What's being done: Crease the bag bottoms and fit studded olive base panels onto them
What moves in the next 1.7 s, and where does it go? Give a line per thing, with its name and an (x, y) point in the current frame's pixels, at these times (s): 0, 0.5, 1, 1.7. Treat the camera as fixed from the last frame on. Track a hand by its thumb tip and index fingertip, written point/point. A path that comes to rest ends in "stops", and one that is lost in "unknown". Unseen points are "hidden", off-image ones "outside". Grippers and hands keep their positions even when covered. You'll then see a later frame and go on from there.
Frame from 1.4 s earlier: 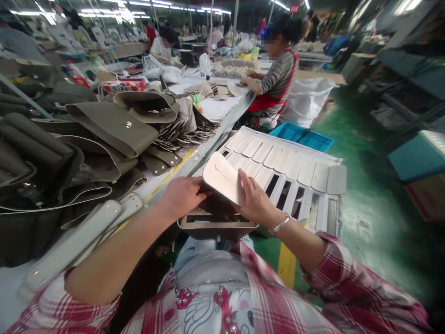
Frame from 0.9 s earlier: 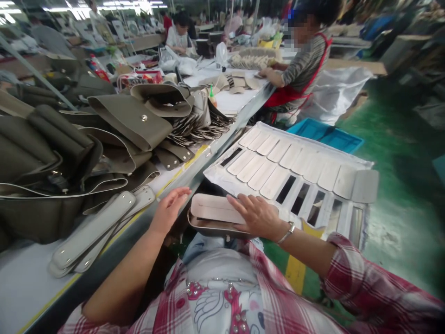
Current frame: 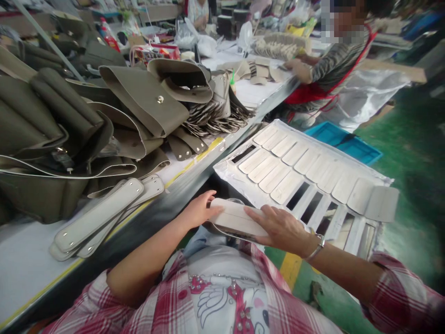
olive bag body: (233, 232) (232, 234) (239, 234) (246, 225)
cream oblong bottom panel: (235, 218) (233, 222) (240, 223) (250, 222)
left hand: (223, 207)/(218, 192) (220, 214)/(215, 194) (233, 217)/(233, 210) (243, 231)/(271, 238)
right hand: (255, 233)/(247, 209) (254, 239)/(243, 216) (243, 239)/(236, 213) (294, 225)/(281, 203)

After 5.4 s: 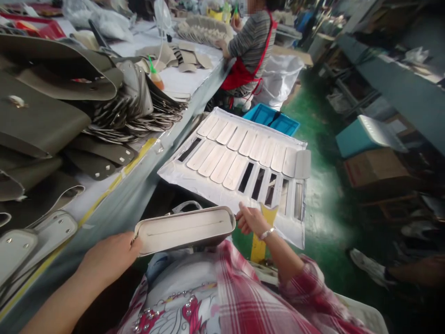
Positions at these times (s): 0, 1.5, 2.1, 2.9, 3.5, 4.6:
left hand: (139, 239)/(131, 252) (131, 228)/(135, 246) (140, 234)/(133, 248) (146, 231)/(133, 245) (207, 252)/(206, 239) (129, 231)/(127, 230)
right hand: (233, 207)/(235, 222) (229, 220)/(234, 230) (237, 226)/(232, 226) (227, 213)/(232, 230) (230, 222)/(236, 232) (222, 223)/(235, 228)

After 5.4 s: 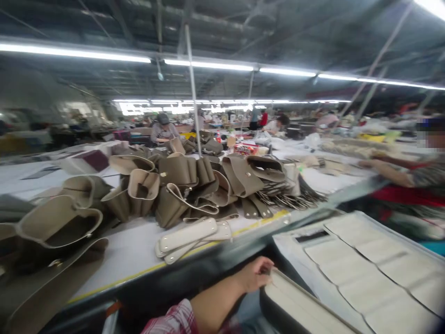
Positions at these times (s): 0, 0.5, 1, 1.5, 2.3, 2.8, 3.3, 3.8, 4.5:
olive bag body: (296, 315) (317, 326) outside outside (315, 328) (314, 322) (310, 317) (313, 308) (316, 307)
cream oblong bottom panel: (306, 308) (317, 319) (329, 332) outside (315, 330) (313, 326) (309, 321) (315, 323) (309, 314)
left hand: (265, 268)/(267, 262) (289, 285)/(297, 282) (355, 326)/outside (344, 333)/outside (309, 304)/(327, 314) (293, 293)/(314, 302) (269, 275)/(286, 280) (269, 272)/(282, 278) outside

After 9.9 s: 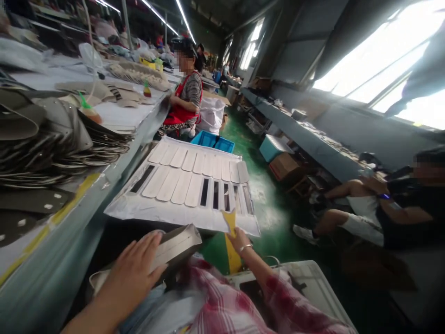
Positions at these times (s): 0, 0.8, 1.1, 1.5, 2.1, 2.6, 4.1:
olive bag body: (163, 262) (154, 254) (149, 241) (146, 249) (147, 251) (150, 260) (151, 251)
cream oblong bottom panel: (163, 252) (154, 256) (154, 246) (151, 254) (150, 257) (151, 255) (152, 260)
yellow creasing tool: (229, 222) (213, 225) (206, 226) (199, 221) (201, 217) (189, 218) (215, 236)
left hand: (159, 266)/(161, 239) (191, 230)/(196, 220) (189, 213)/(199, 225) (180, 208)/(197, 226) (183, 220)/(188, 233) (175, 225)/(178, 232) (198, 245)/(199, 216)

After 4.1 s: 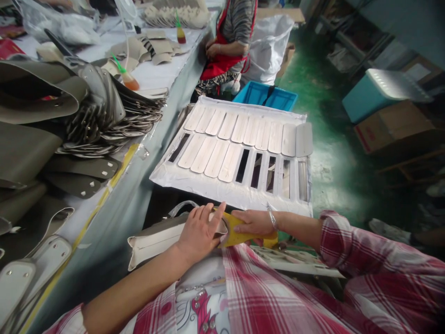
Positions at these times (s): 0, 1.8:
olive bag body: (170, 232) (162, 238)
cream oblong bottom panel: (170, 241) (162, 246)
yellow creasing tool: (243, 231) (240, 199)
left hand: (221, 235)/(224, 203) (218, 240)/(216, 211)
right hand: (235, 230)/(237, 228) (230, 195)/(227, 192)

